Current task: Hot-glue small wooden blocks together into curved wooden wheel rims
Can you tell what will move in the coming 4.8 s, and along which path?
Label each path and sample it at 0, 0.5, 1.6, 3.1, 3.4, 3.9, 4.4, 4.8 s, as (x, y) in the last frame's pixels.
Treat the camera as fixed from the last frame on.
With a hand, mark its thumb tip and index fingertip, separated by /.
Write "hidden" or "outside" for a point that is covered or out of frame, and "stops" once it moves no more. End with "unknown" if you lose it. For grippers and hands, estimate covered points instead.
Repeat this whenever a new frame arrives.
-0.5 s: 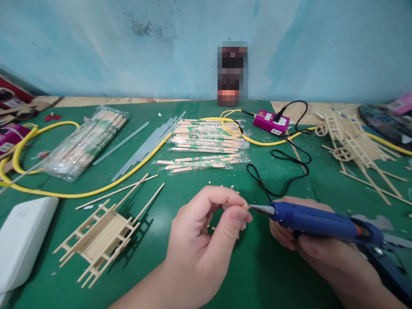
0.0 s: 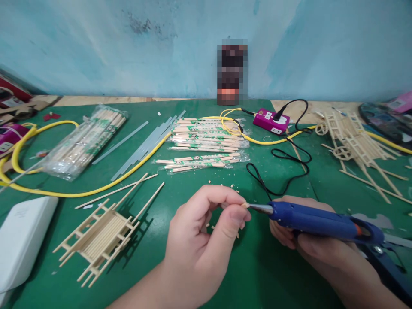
blue hot glue gun: hidden (329, 208) (277, 223) stops
small wooden block: (245, 205) (170, 158) hidden (254, 210) stops
left hand: (239, 204)/(247, 209) (169, 156)/(175, 165) (189, 160)/(191, 172) (252, 206)/(255, 217) stops

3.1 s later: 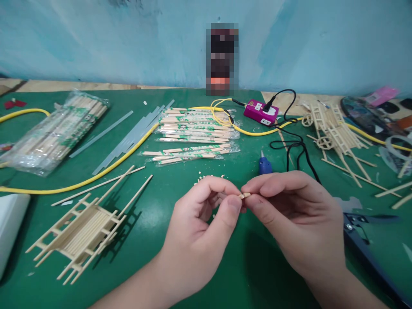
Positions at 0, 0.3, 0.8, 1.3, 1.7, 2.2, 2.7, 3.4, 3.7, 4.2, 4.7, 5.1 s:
left hand: (239, 192)/(242, 203) (240, 192)/(242, 203) (242, 193)/(242, 204) (241, 193)/(242, 206) (241, 192)/(241, 203) (240, 192)/(241, 203) (239, 192)/(241, 200) (237, 203)/(244, 207) stops
right hand: (247, 196)/(263, 198) (246, 198)/(263, 200) (247, 198)/(259, 203) (247, 200)/(259, 205) (247, 199)/(260, 204) (247, 201)/(260, 209) (250, 199)/(255, 184) (246, 199)/(247, 206) stops

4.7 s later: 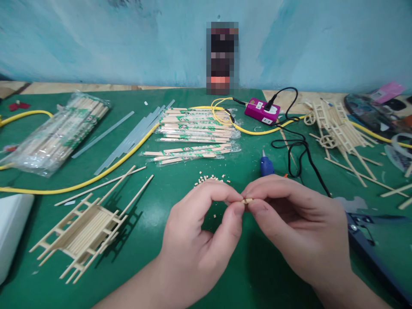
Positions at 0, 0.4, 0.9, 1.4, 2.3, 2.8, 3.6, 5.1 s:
small wooden block: (244, 202) (244, 201) (243, 201) (242, 199) (241, 200) (229, 186) (247, 188) (252, 208)
small wooden block: (249, 201) (250, 201) (248, 200) (247, 198) (247, 199) (234, 183) (251, 186) (258, 205)
left hand: (237, 203)/(245, 208) (238, 203)/(245, 208) (235, 202)/(244, 208) (235, 199)/(243, 207) (236, 199)/(244, 207) (228, 181)/(229, 191) (245, 180)/(249, 191) (252, 209)/(252, 212)
right hand: (247, 199)/(248, 208) (246, 199)/(247, 209) (247, 200)/(247, 208) (245, 201)/(244, 203) (246, 202)/(244, 204) (245, 191)/(239, 199) (264, 189)/(273, 173) (257, 208)/(257, 208)

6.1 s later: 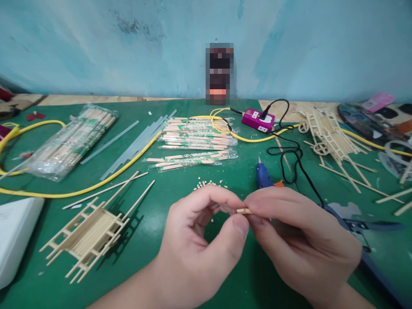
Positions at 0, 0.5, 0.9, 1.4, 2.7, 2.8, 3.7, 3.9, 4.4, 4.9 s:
small wooden block: (239, 211) (241, 211) (244, 212) (250, 204) (263, 188) (256, 196) (258, 199) (256, 199) (245, 211) (240, 211)
small wooden block: (247, 211) (249, 211) (251, 211) (258, 203) (270, 187) (263, 194) (265, 197) (264, 198) (253, 210) (249, 212)
left hand: (246, 214)/(249, 213) (247, 219)/(244, 214) (237, 219)/(225, 206) (192, 190)/(206, 228) (228, 198)/(242, 179) (233, 202)/(245, 168) (204, 181)/(218, 170) (213, 193)/(229, 181) (253, 224)/(252, 211) (248, 219)/(255, 220)
right hand: (249, 214)/(245, 213) (250, 214)/(246, 213) (252, 215)/(250, 216) (256, 209)/(256, 205) (263, 188)/(268, 188) (257, 195)/(261, 194) (257, 196)/(262, 198) (261, 199)/(264, 199) (253, 213)/(253, 216) (253, 214)/(252, 207)

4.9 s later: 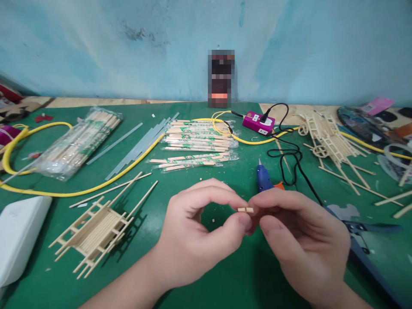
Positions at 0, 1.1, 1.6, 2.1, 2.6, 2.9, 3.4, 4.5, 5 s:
small wooden block: (241, 209) (243, 213) (246, 216) (250, 218) (250, 213) (248, 214) (245, 217) (245, 212) (240, 210)
small wooden block: (250, 210) (251, 213) (254, 216) (259, 220) (257, 213) (257, 215) (253, 216) (252, 210) (247, 209)
left hand: (248, 217)/(255, 217) (248, 216)/(258, 220) (246, 218)/(259, 218) (255, 221)/(267, 217) (247, 213)/(264, 210) (249, 217)/(262, 207) (245, 218)/(257, 220) (245, 214)/(253, 209) (239, 208)/(251, 212)
right hand: (253, 213)/(253, 205) (257, 208)/(256, 209) (258, 205)/(237, 214) (262, 218)/(237, 221) (260, 210)/(240, 216) (260, 210)/(240, 219) (258, 216)/(240, 215) (249, 204)/(252, 215) (252, 206)/(250, 210)

